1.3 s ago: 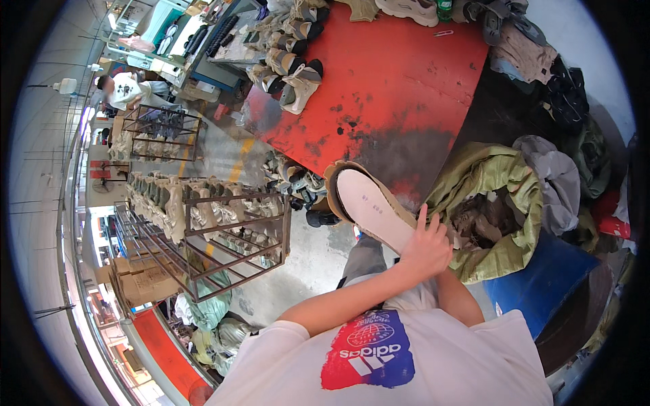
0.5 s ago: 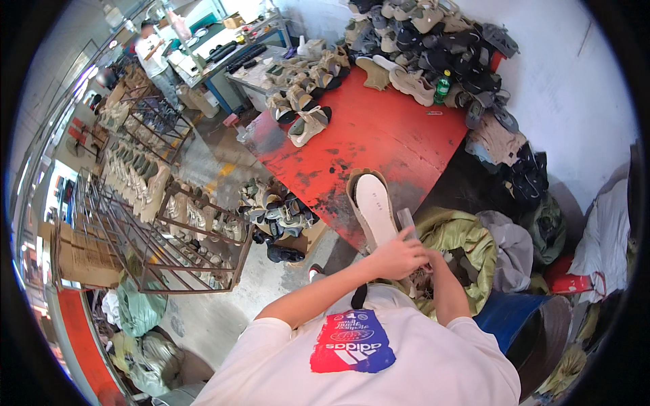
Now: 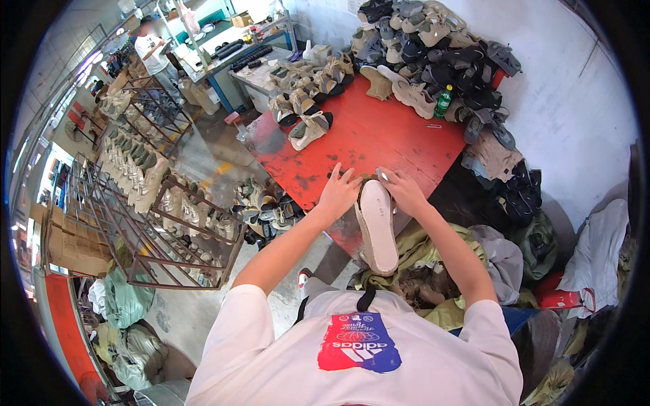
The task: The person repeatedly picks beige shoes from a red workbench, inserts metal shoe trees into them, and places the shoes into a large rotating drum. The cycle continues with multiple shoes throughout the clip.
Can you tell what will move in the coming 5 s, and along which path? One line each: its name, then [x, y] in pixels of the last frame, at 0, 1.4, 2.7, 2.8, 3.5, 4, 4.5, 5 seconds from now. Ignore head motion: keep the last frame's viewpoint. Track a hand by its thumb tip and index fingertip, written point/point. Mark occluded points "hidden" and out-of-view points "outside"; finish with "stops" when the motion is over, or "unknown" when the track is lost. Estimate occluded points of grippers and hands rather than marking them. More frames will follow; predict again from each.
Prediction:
beige sneaker: [377, 225] [355, 202] [315, 127] [315, 127] [315, 127] hidden hidden hidden
beige sneaker: hidden hidden [426, 296] [430, 287] [396, 359] [378, 361] [458, 377] [412, 376]
metal shoehorn: [384, 177] [385, 191] stops
left hand: [351, 193]/[359, 183] [309, 258]/[315, 259] [244, 330]/[240, 334] [259, 330]/[256, 333] [385, 372]/[379, 340] [373, 371]/[371, 358] [438, 389]/[436, 372] [409, 383]/[409, 381]
right hand: [393, 192]/[383, 179] [346, 201]/[365, 197] [432, 308]/[437, 306] [433, 297]/[434, 298] [427, 331]/[432, 321] [384, 383]/[389, 374] [474, 392]/[476, 384] [455, 370]/[453, 371]

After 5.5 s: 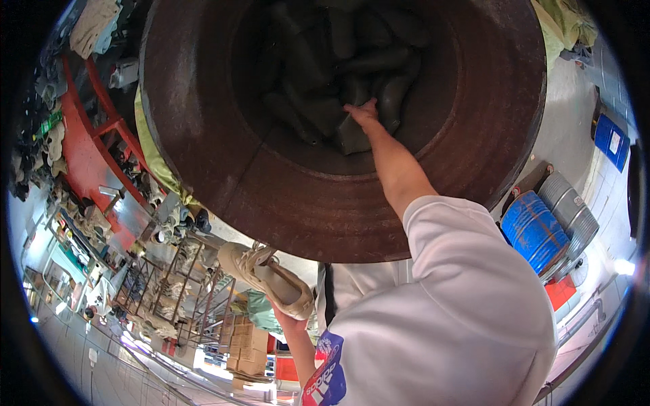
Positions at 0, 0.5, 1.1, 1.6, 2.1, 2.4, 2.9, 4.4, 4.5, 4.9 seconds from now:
beige sneaker: [266, 278] [264, 268] [267, 264] [268, 266] [266, 264] [261, 255] [266, 244] [268, 264] [270, 268] [281, 258]
dark green shoe last: hidden hidden hidden hidden hidden hidden hidden [388, 25] [394, 32] [391, 41]
dark green shoe last: [352, 124] [358, 110] [354, 118] [354, 118] [354, 118] [354, 118] [354, 118] [354, 118] [354, 118] hidden
dark green shoe last: hidden hidden [372, 35] [372, 35] [370, 32] [377, 36] [339, 49] hidden hidden hidden
left hand: [265, 294]/[278, 279] [268, 285]/[277, 265] [267, 277]/[277, 260] [265, 277]/[278, 261] [267, 278]/[278, 262] [266, 270]/[276, 254] [269, 257]/[279, 239] [272, 278]/[284, 262] [274, 281]/[285, 265] [288, 271]/[294, 257]
right hand: [340, 107]/[371, 97] [348, 95]/[363, 84] [378, 90]/[381, 93] [385, 41]/[389, 45] [362, 43]/[379, 42] [376, 49]/[391, 59] [365, 40]/[363, 49] [360, 28]/[392, 30] [360, 24]/[389, 33] [373, 31]/[380, 32]

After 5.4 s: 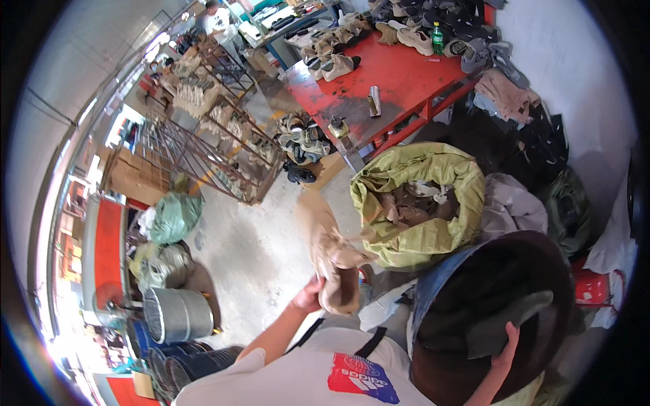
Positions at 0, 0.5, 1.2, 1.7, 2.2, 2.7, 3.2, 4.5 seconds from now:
beige sneaker: [327, 249] [268, 170] [254, 196] [283, 135] [299, 111] [310, 95] [307, 92] [315, 98]
metal shoehorn: [375, 99] [375, 99] [375, 99] [375, 99] [375, 99] [375, 99] [382, 111] [352, 161]
dark green shoe last: [506, 325] [341, 277] [290, 212] [309, 142] [323, 129] [328, 107] [326, 102] hidden
left hand: [313, 277]/[340, 268] [255, 194]/[294, 175] [247, 214]/[267, 202] [281, 139]/[292, 145] [294, 109]/[295, 107] [317, 93]/[319, 93] [315, 97]/[319, 85] [338, 122]/[345, 114]
right hand: [513, 325]/[512, 310] [371, 264]/[320, 287] [293, 216]/[307, 205] [310, 143]/[317, 145] [327, 125]/[325, 132] [358, 126]/[365, 137] [384, 126]/[390, 126] [352, 167]/[360, 159]

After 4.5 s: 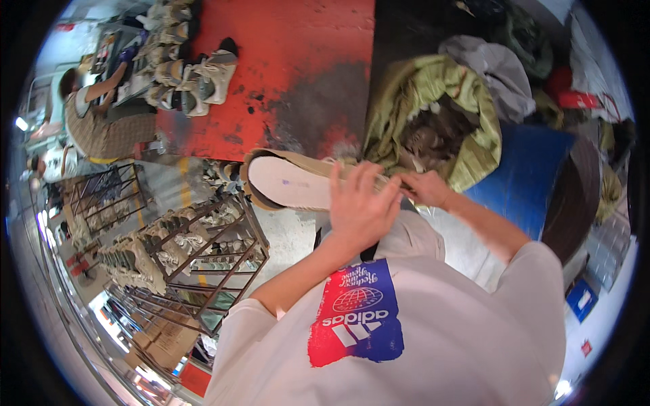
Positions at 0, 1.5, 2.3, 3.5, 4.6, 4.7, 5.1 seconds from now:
beige sneaker: [310, 183] [313, 168] [332, 143] [278, 167] [178, 135] stops
metal shoehorn: [391, 184] hidden hidden [344, 116] stops
left hand: [396, 195]/[393, 175] [407, 184]/[402, 176] [268, 133]/[268, 118] [258, 171]/[278, 151] [296, 290]/[300, 291] [293, 298]/[298, 298] [294, 318]/[296, 321]
right hand: [400, 192]/[398, 176] [410, 163]/[414, 155] [311, 94]/[289, 95] [376, 151]/[367, 150] [423, 175]/[424, 179] [419, 167]/[420, 170] [402, 168]/[409, 153]

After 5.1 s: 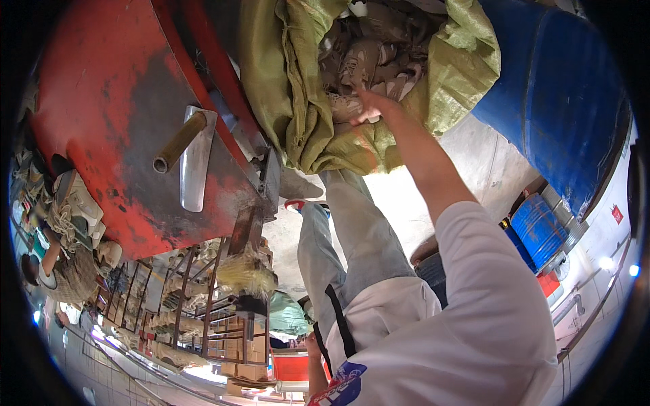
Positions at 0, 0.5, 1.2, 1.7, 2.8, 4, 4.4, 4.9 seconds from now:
beige sneaker: [350, 108] [384, 104] [421, 355] [521, 296] [496, 268] [402, 378] [340, 386] [239, 333]
dark green shoe last: hidden hidden hidden hidden [528, 119] [490, 360] [404, 389] [274, 334]
left hand: [315, 334]/[318, 335] [322, 294]/[326, 287] [431, 363]/[412, 338] [526, 304]/[509, 284] [504, 305]/[485, 269] [422, 378]/[409, 353] [364, 394]/[341, 363] [235, 352]/[225, 317]
right hand: [352, 121]/[355, 92] [417, 128]/[418, 102] [501, 323]/[497, 324] [536, 268]/[543, 264] [536, 108]/[521, 101] [510, 365]/[504, 346] [412, 399]/[399, 381] [278, 345]/[267, 315]

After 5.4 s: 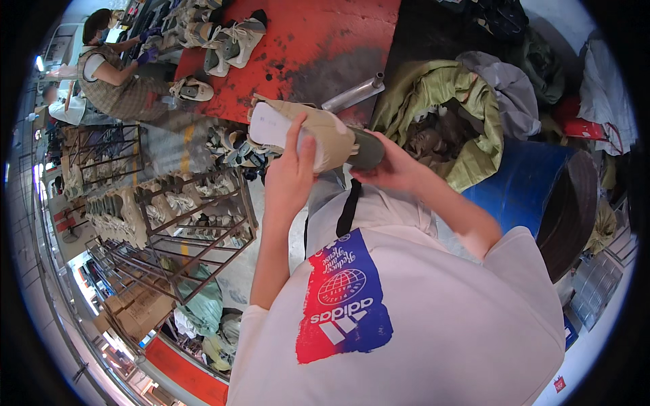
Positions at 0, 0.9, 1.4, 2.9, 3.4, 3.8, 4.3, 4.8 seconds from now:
beige sneaker: [303, 134] [297, 135] [302, 127] [319, 129] [326, 120] [317, 104] [340, 111] [352, 107]
metal shoehorn: [353, 94] [387, 102] [365, 135] hidden hidden [375, 88] [355, 84] [355, 84]
left hand: [309, 138]/[297, 120] [345, 133]/[334, 114] [303, 109]/[298, 95] [416, 169]/[403, 155] [406, 156]/[399, 144] [397, 134]/[393, 126] [285, 93]/[288, 79] [340, 121]/[335, 113]
right hand: [370, 133]/[352, 146] [429, 130]/[433, 122] [431, 163]/[432, 157] [385, 172]/[386, 165] [402, 160]/[406, 158] [401, 119]/[403, 119] [326, 64]/[305, 62] [360, 92]/[356, 90]

